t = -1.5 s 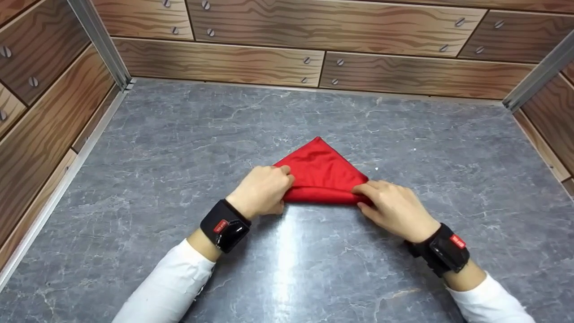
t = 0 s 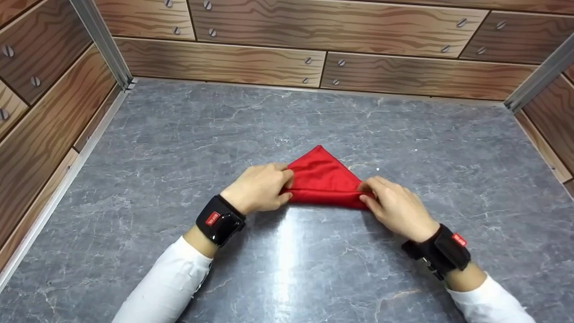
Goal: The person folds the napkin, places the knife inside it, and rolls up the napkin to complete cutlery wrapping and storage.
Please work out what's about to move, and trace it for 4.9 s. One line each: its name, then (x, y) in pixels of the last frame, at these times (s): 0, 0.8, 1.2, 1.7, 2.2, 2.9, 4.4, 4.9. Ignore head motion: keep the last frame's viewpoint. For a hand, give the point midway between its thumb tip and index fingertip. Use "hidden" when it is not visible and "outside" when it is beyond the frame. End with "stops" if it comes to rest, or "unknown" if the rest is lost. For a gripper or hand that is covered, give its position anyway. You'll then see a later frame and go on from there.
red cloth napkin: (323, 183) (322, 181) (322, 178) (322, 189) (321, 188) (324, 193) (323, 194) (323, 199)
left hand: (295, 197) (301, 192) (304, 195) (300, 200) (298, 195) (302, 199) (308, 204) (305, 205)
right hand: (365, 198) (360, 198) (360, 198) (359, 204) (361, 199) (362, 197) (353, 205) (355, 206)

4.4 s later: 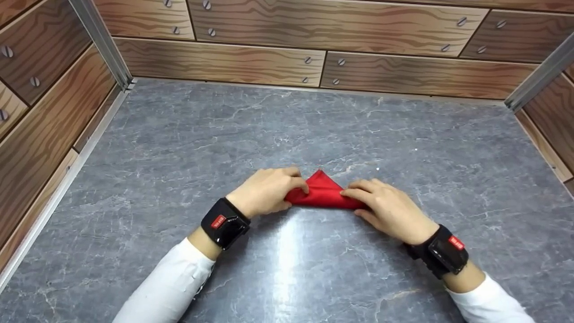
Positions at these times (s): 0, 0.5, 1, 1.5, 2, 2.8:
red cloth napkin: (323, 194) (323, 198) (325, 207) (327, 205) (320, 202) (294, 183)
left hand: (308, 204) (305, 205) (301, 206) (304, 198) (299, 187) (262, 198)
right hand: (353, 205) (355, 206) (352, 210) (357, 204) (353, 198) (325, 186)

